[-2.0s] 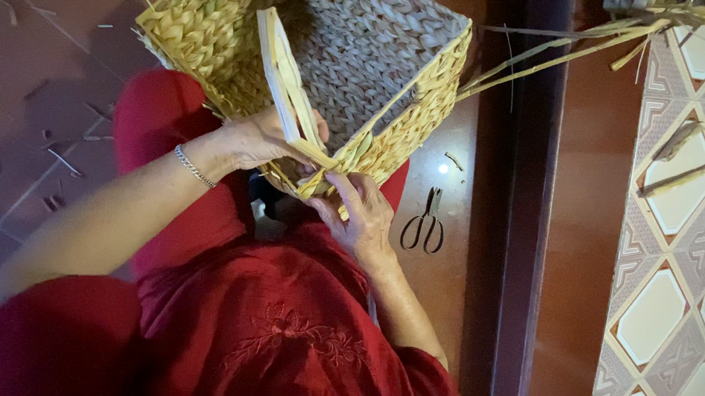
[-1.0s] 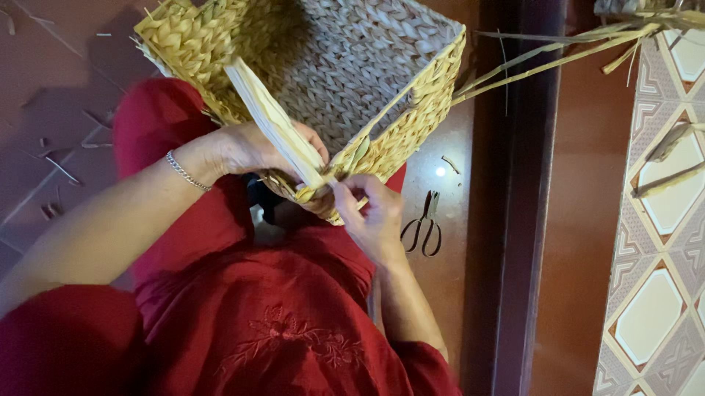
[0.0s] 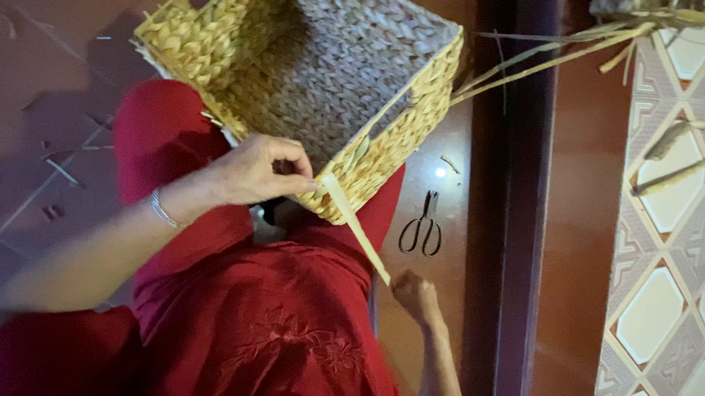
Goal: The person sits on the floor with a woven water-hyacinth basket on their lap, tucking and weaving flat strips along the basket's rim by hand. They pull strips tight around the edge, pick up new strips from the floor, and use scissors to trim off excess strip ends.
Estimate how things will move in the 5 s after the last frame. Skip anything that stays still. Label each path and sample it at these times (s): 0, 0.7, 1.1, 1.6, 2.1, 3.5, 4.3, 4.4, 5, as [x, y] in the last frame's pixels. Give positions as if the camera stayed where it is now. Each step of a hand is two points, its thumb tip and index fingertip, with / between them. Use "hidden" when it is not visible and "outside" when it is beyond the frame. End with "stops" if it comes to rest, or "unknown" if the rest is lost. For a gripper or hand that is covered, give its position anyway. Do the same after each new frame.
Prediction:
flat pale weaving strip: [358, 231] [331, 218] [329, 224] [261, 192] [165, 97] [240, 75] [266, 78] [281, 76] [264, 100]
left hand: [313, 189]/[301, 182] [313, 187]/[298, 190] [312, 217]/[316, 167] [282, 160]/[285, 136] [130, 76]/[135, 70] [304, 160]/[304, 146] [310, 184]/[313, 168] [310, 185]/[317, 171] [311, 177]/[319, 169]
right hand: [395, 281]/[403, 274] [328, 218]/[340, 235] [325, 235]/[332, 248] [344, 177]/[343, 150] [328, 167]/[332, 155] [312, 206]/[322, 184] [310, 205]/[323, 188] [309, 205]/[324, 188] [326, 200]/[333, 205]

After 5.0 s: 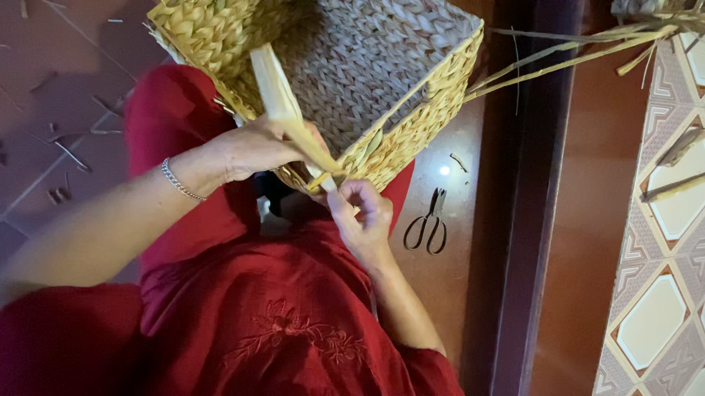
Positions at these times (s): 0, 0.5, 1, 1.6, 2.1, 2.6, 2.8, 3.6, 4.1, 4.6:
flat pale weaving strip: [275, 90] [346, 221] [353, 234] [320, 218] [267, 230] [157, 102] [157, 95] [177, 84] [298, 124] [335, 107]
left hand: [319, 169]/[328, 162] [321, 183]/[319, 155] [317, 183]/[308, 180] [316, 182]/[307, 183] [311, 186]/[309, 173] [147, 94]/[153, 78] [115, 81]/[56, 46] [122, 41]/[151, 51] [308, 161]/[311, 146] [318, 180]/[316, 148]
right hand: [333, 193]/[340, 199] [398, 293]/[399, 298] [370, 249]/[374, 227] [314, 232]/[326, 244] [289, 263]/[300, 266] [324, 201]/[326, 187] [318, 201]/[324, 183] [315, 197]/[327, 180] stops

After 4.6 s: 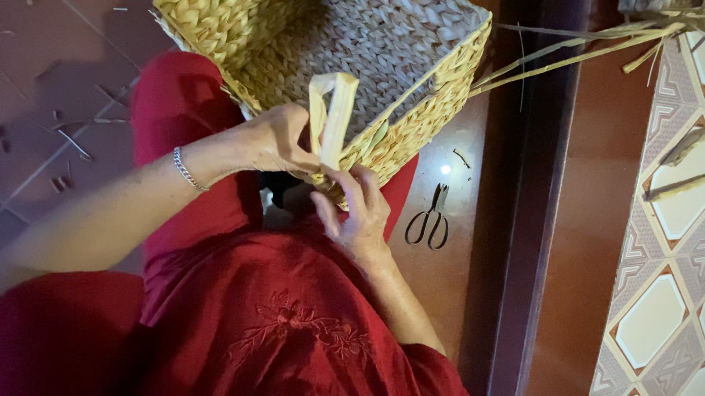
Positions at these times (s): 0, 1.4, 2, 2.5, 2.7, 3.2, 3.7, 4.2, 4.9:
woven water-hyacinth basket: [328, 68] [328, 74] [325, 74] [322, 67] [322, 65] [258, 87] [211, 100] [210, 96] [214, 93]
flat pale weaving strip: [339, 99] [352, 218] [320, 217] [325, 210] [334, 194] [430, 97] [393, 96] [394, 106] [396, 122]
left hand: [322, 172]/[320, 141] [320, 186]/[320, 165] [317, 188]/[304, 171] [253, 134]/[256, 76] [259, 112]/[259, 91] [297, 63]/[268, 51] [292, 68]/[262, 75] [342, 64]/[360, 30] [318, 91]/[334, 53]
right hand: [319, 193]/[335, 172] [377, 236]/[379, 219] [313, 226]/[325, 237] [314, 224]/[376, 174] [334, 194]/[383, 162] [419, 100]/[416, 88] [370, 88]/[374, 63] [359, 70]/[367, 41] [354, 84]/[345, 59]

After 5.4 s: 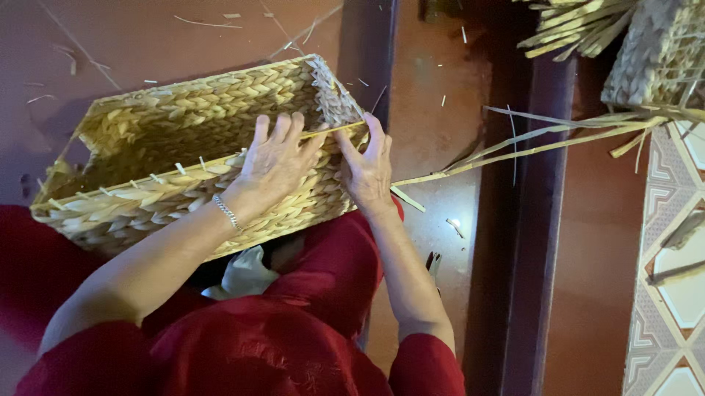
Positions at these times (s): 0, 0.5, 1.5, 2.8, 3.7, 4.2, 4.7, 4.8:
left hand: [316, 158]/[325, 124] [282, 156]/[284, 135] [293, 171]/[295, 133] [278, 148]/[276, 143] [258, 152]/[259, 142] [266, 151]/[272, 143] [264, 156]/[260, 145] [261, 152]/[256, 149]
right hand: [351, 156]/[338, 130] [333, 159]/[322, 140] [332, 168]/[314, 137] [306, 175]/[295, 146] [304, 179]/[287, 152] [296, 181]/[279, 146] [305, 187]/[298, 160] [309, 190]/[305, 165]

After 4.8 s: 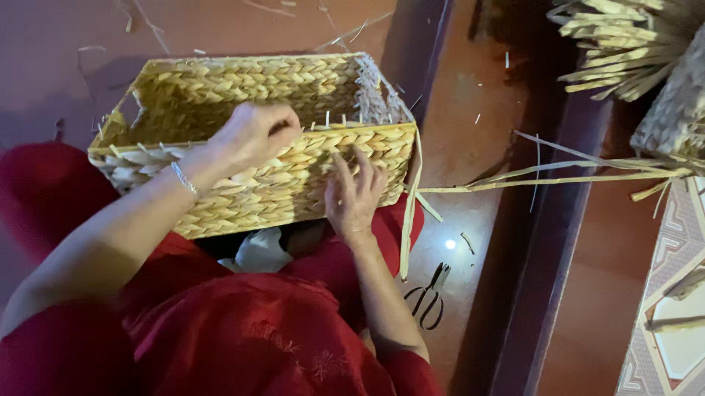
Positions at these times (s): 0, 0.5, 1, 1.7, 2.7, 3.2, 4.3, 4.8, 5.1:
woven water-hyacinth basket: [257, 143] [250, 143] [248, 141] [263, 145] [264, 137] [265, 137] [270, 135] stops
left hand: [298, 137]/[293, 133] [332, 142]/[333, 129] [329, 141]/[330, 144] [254, 138]/[261, 130] [252, 176]/[261, 142] [238, 178]/[251, 150] [199, 179]/[170, 138] [207, 180]/[206, 146] [203, 184]/[210, 145]
right hand: [335, 181]/[338, 156] [383, 124]/[384, 106] [372, 125]/[373, 124] [384, 130]/[387, 126] [297, 173]/[276, 149] [295, 169]/[274, 147] [271, 175]/[256, 145] [279, 174]/[252, 148] [276, 173]/[247, 148]

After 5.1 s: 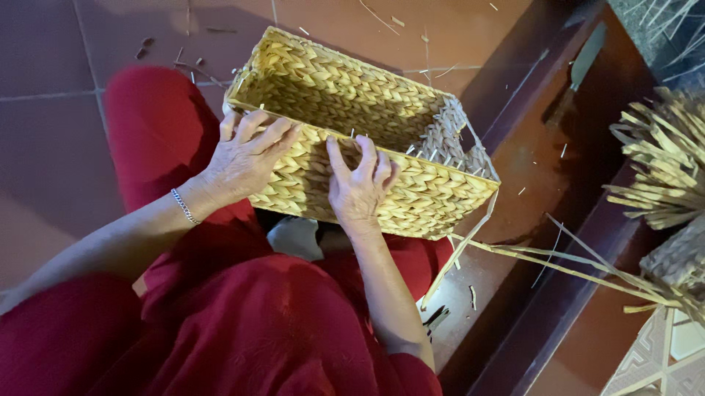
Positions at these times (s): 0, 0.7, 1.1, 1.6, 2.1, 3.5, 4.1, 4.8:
woven water-hyacinth basket: [357, 137] [358, 140] [357, 137] [358, 137] [358, 138] [332, 138] [342, 140] [335, 136]
flat pale weaving strip: [463, 244] [463, 244] [463, 244] [463, 244] [463, 244] [462, 227] [515, 222] [469, 71]
left hand: [275, 155]/[300, 125] [250, 148]/[255, 115] [259, 136]/[277, 116] [265, 147]/[281, 115] [275, 116]/[276, 100] [290, 109]/[303, 88] [453, 192]/[477, 171] [460, 25]/outside
right hand: [340, 170]/[330, 140] [340, 166]/[342, 141] [319, 164]/[315, 137] [321, 163]/[317, 136] [321, 164]/[319, 138] [459, 219]/[475, 215] [505, 221]/[505, 218] [456, 168]/[460, 163]

